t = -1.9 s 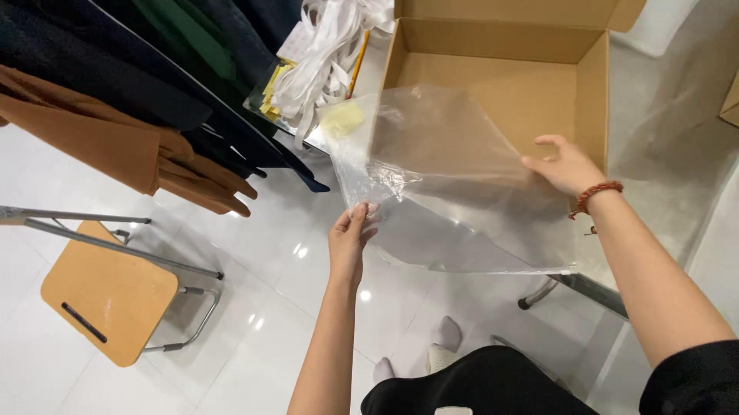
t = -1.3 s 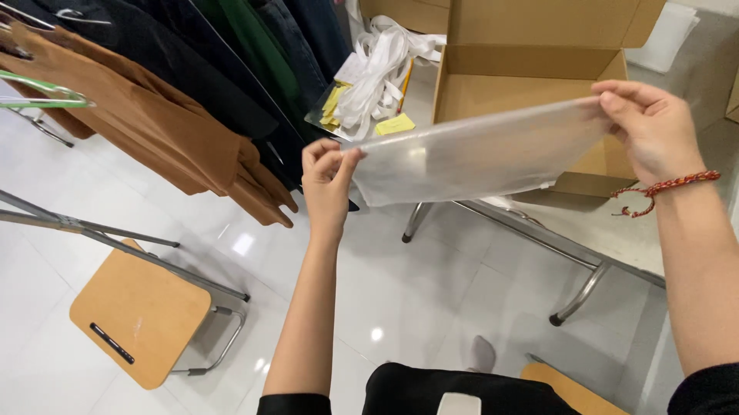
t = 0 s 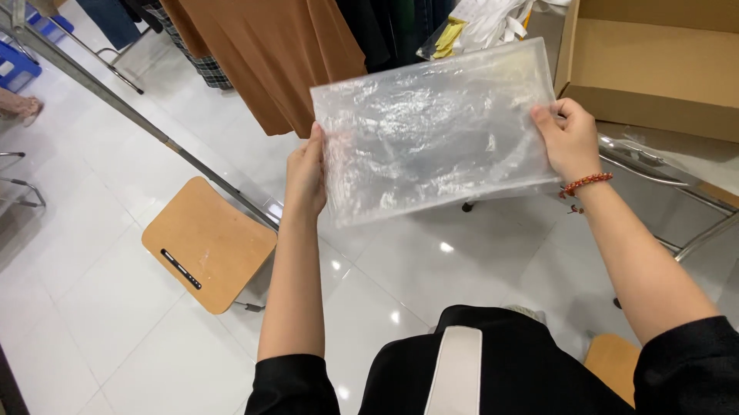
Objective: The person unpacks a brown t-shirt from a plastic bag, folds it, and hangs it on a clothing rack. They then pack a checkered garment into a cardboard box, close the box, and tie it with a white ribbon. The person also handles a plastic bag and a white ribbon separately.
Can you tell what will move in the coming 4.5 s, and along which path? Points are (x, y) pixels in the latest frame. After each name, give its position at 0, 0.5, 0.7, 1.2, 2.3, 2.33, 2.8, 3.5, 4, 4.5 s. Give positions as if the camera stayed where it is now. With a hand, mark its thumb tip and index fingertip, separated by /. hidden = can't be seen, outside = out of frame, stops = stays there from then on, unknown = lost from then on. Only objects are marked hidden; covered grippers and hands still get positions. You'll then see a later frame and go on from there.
clear plastic bag: (436, 130) (438, 144) (443, 143) (526, 160) outside outside outside outside outside outside
brown cardboard box: (658, 63) (658, 63) (658, 63) (658, 63) (658, 63) (658, 63) (658, 63) (658, 63) (658, 63) (680, 34)
left hand: (317, 129)/(332, 144) (359, 163)/(350, 147) (359, 167)/(349, 150) (420, 172)/(408, 145) outside outside outside outside (600, 29)/(603, 10) outside
right hand: (534, 109)/(538, 115) (533, 136)/(526, 142) (538, 146)/(540, 146) (621, 181)/(626, 182) outside outside outside outside outside outside

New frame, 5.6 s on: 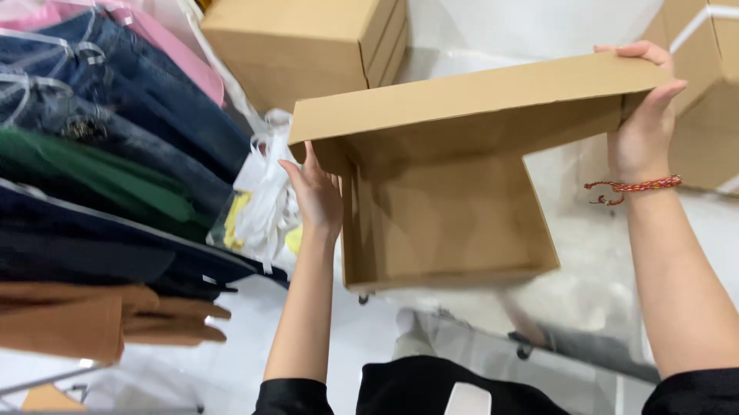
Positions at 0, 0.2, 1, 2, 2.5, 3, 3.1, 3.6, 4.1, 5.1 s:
brown cardboard box: (450, 190) (471, 222) (462, 229) (476, 223) (430, 131) (427, 95) (427, 88) (424, 88) (422, 102) (396, 151)
left hand: (280, 163)/(318, 131) (285, 215)/(328, 180) (346, 285)/(352, 264) (280, 247)/(306, 199) (264, 138)/(289, 118) (269, 95)/(294, 70) (271, 93)/(299, 74) (268, 103)/(307, 81) (318, 116)/(294, 87) (231, 237)/(243, 215)
right hand: (684, 92)/(622, 53) (703, 178)/(627, 134) (599, 247)/(554, 241) (664, 203)/(634, 142) (552, 121)/(604, 62) (545, 101)/(614, 42) (556, 96)/(613, 38) (616, 10)/(571, 33) (541, 72)/(560, 35) (498, 233)/(580, 183)

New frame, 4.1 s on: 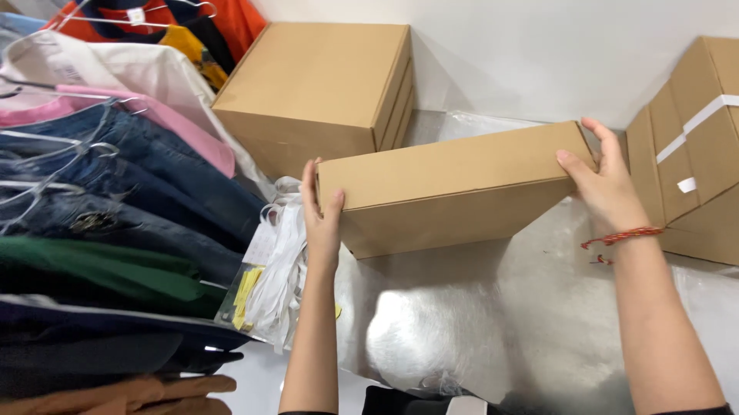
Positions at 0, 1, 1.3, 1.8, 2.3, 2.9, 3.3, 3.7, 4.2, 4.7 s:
brown cardboard box: (448, 190) (421, 220) (394, 140) (342, 80) (328, 62) (323, 59) (353, 97) stops
brown cardboard box: (714, 110) (714, 110) (714, 110) (714, 110) (714, 110) (714, 110) (714, 110) (714, 110) outside outside
white ribbon: (723, 101) (723, 101) (723, 101) (723, 101) (723, 101) (723, 101) (723, 101) (723, 101) (723, 101) outside
left hand: (339, 195)/(314, 164) (250, 332)/(261, 301) (239, 228)/(236, 210) (248, 123)/(220, 116) (232, 100)/(204, 92) (312, 123)/(265, 113) (409, 151)/(379, 121) (677, 200)/(648, 198) outside/(710, 174) (704, 169)/(654, 181)
right hand: (564, 158)/(581, 122) (540, 347)/(637, 319) (472, 242)/(546, 208) (373, 144)/(404, 110) (361, 131)/(407, 85) (364, 138)/(401, 134) (491, 170)/(520, 148) (719, 262)/(718, 253) outside outside

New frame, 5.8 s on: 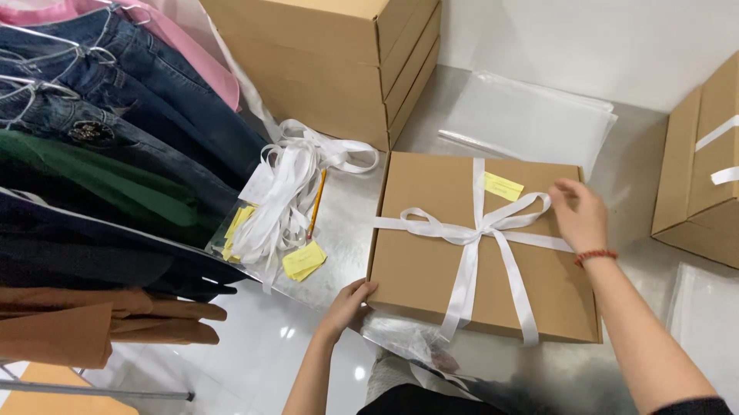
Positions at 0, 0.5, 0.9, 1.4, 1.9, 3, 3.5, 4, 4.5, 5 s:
brown cardboard box: (483, 244) (502, 241) (477, 242) stops
white ribbon: (477, 233) (508, 229) (513, 248) (513, 248) (513, 248) (513, 248) (513, 248) (513, 248) (513, 248) (479, 225)
yellow sticky note: (502, 186) (521, 181) (393, 197) (233, 216) (236, 231) stops
left hand: (377, 280)/(373, 280) (391, 269)/(382, 255) (313, 244)/(306, 233) (209, 246)/(212, 241) (249, 252)/(227, 244) (235, 223)/(240, 217) (233, 230)/(238, 220) (230, 218)/(234, 209) (396, 250)/(401, 250) (467, 277)/(454, 275)
right hand: (552, 191)/(558, 182) (521, 185)/(531, 182) unknown

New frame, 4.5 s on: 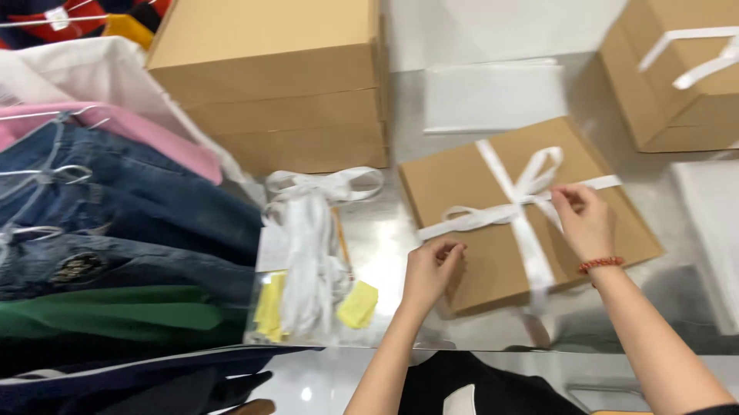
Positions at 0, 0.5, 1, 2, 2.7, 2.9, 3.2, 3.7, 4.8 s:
brown cardboard box: (525, 213) (525, 213) (525, 213) (525, 213) (525, 213) (525, 213) (525, 213) (518, 223) (511, 223)
white ribbon: (518, 204) (487, 203) (493, 204) (519, 216) (525, 210) (519, 213) (525, 210) (577, 203) (553, 211)
left hand: (457, 248)/(459, 247) (527, 245)/(514, 249) (486, 255)/(475, 257) (407, 284)/(423, 285) (489, 215)/(487, 206) (496, 188)/(489, 181) (510, 165)/(506, 162) (444, 169)/(443, 150) (367, 209)/(346, 189)
right hand: (549, 197)/(547, 191) (560, 242)/(562, 242) (590, 238)/(588, 241) outside (518, 250)/(523, 234) (507, 249)/(514, 244) (532, 232)/(536, 225) outside (441, 198)/(430, 190)

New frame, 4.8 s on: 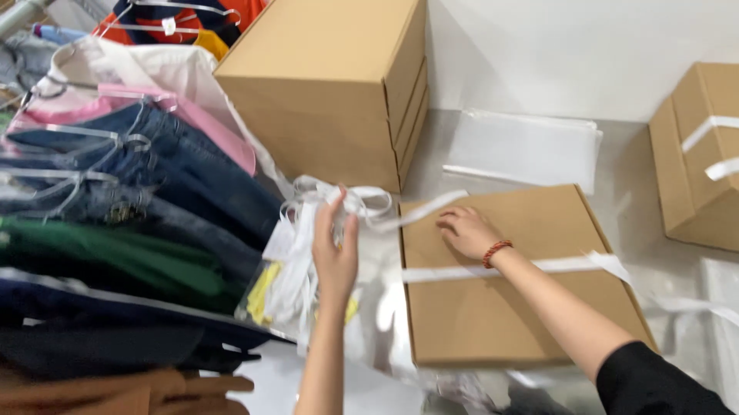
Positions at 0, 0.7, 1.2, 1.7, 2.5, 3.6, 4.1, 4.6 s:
brown cardboard box: (517, 277) (508, 270) (521, 270) (519, 272) (505, 265) (624, 330) (601, 284) (580, 242)
white ribbon: (520, 266) (544, 259) (534, 260) (526, 264) (516, 254) (442, 220) (449, 219) (498, 337)
left hand: (356, 221)/(343, 200) (549, 273)/(548, 246) (589, 265)/(584, 247) (604, 263)/(590, 255) (599, 252)/(591, 250) (423, 194)/(420, 185) (469, 235)/(472, 217) (505, 332)/(504, 315)
right hand: (445, 232)/(438, 223) (619, 264)/(632, 247) (623, 284)/(611, 263) (642, 300)/(636, 295) (603, 289)/(605, 291) outside unknown

